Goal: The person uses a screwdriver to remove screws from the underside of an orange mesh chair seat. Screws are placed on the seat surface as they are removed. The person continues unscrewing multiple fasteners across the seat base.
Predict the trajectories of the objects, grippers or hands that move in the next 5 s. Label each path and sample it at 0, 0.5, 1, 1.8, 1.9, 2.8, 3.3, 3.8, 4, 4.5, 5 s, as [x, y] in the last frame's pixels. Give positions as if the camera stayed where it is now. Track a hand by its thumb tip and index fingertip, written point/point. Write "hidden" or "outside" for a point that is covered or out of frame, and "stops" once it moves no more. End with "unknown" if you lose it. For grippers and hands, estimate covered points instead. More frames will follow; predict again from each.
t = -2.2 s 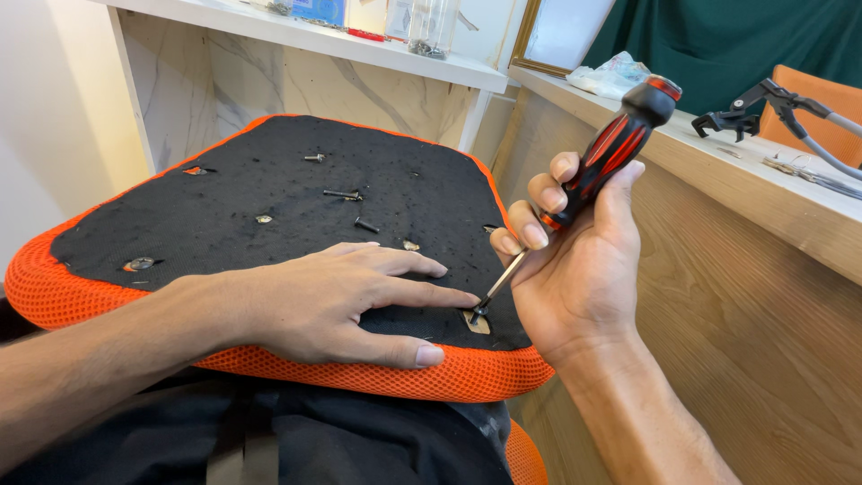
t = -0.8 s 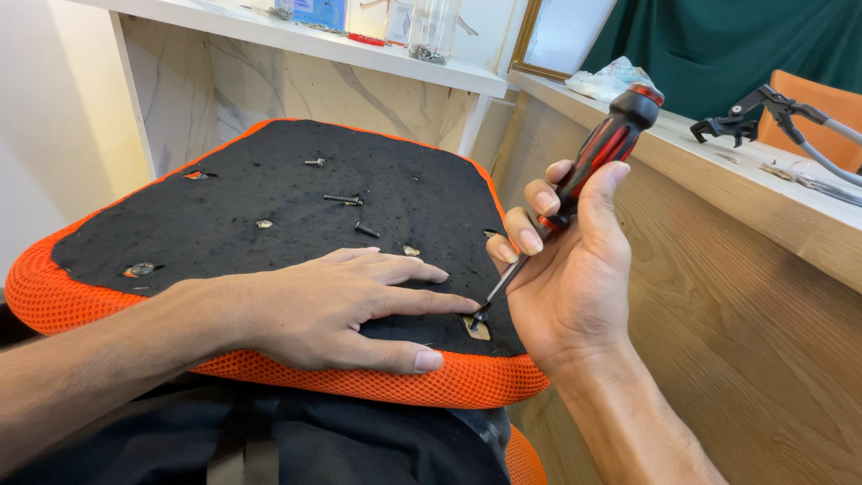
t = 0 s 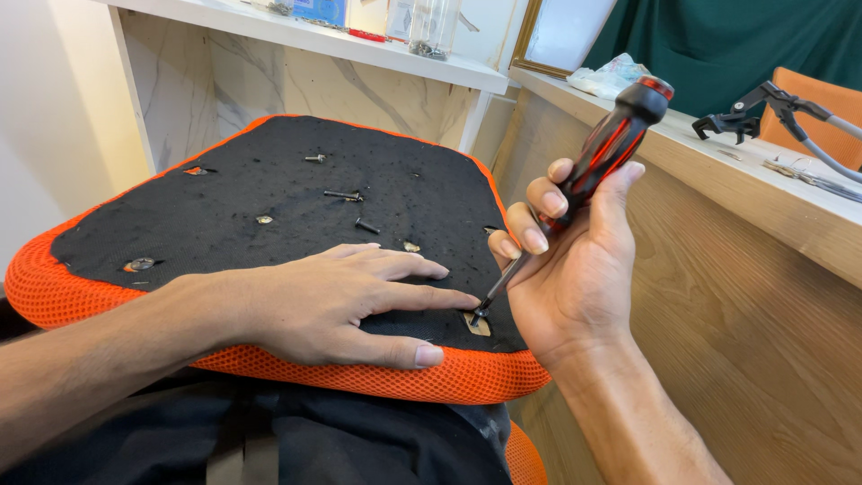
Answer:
red and black screwdriver: [575, 190] [571, 191] [566, 190] [576, 188] [574, 191] [569, 190] [534, 219] [565, 227] [575, 230] [591, 241] [601, 252]
left hand: [424, 362]/[470, 305] [424, 361]/[470, 304] [424, 362]/[471, 304] [424, 362]/[470, 305] [425, 362]/[469, 304] [425, 363]/[471, 304] [417, 359]/[448, 317] [423, 361]/[464, 316] [424, 361]/[465, 319] [425, 365]/[478, 299] [431, 364]/[480, 339]
right hand: [649, 154]/[564, 171] [639, 161]/[560, 173] [632, 159]/[560, 168] [648, 153]/[563, 167] [655, 163]/[562, 175] [639, 161]/[563, 166] [583, 165]/[535, 172] [627, 163]/[574, 169] [641, 170]/[588, 176] [665, 192]/[613, 196] [669, 209]/[622, 208]

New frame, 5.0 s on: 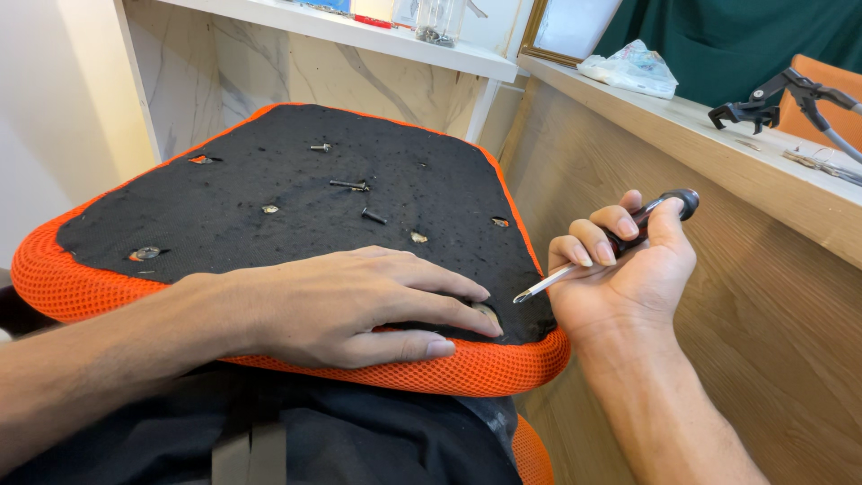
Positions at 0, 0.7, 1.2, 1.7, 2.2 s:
red and black screwdriver: [613, 244] [610, 246] [600, 250] [582, 255] [570, 258]
left hand: [439, 356]/[489, 332] [453, 332]/[478, 321] [437, 301]/[452, 291] [425, 274]/[397, 225] [400, 235]/[388, 202]
right hand: [684, 199]/[636, 198] [678, 204]/[633, 202] [667, 206]/[618, 206] [654, 204]/[597, 207] [627, 208]/[584, 213]

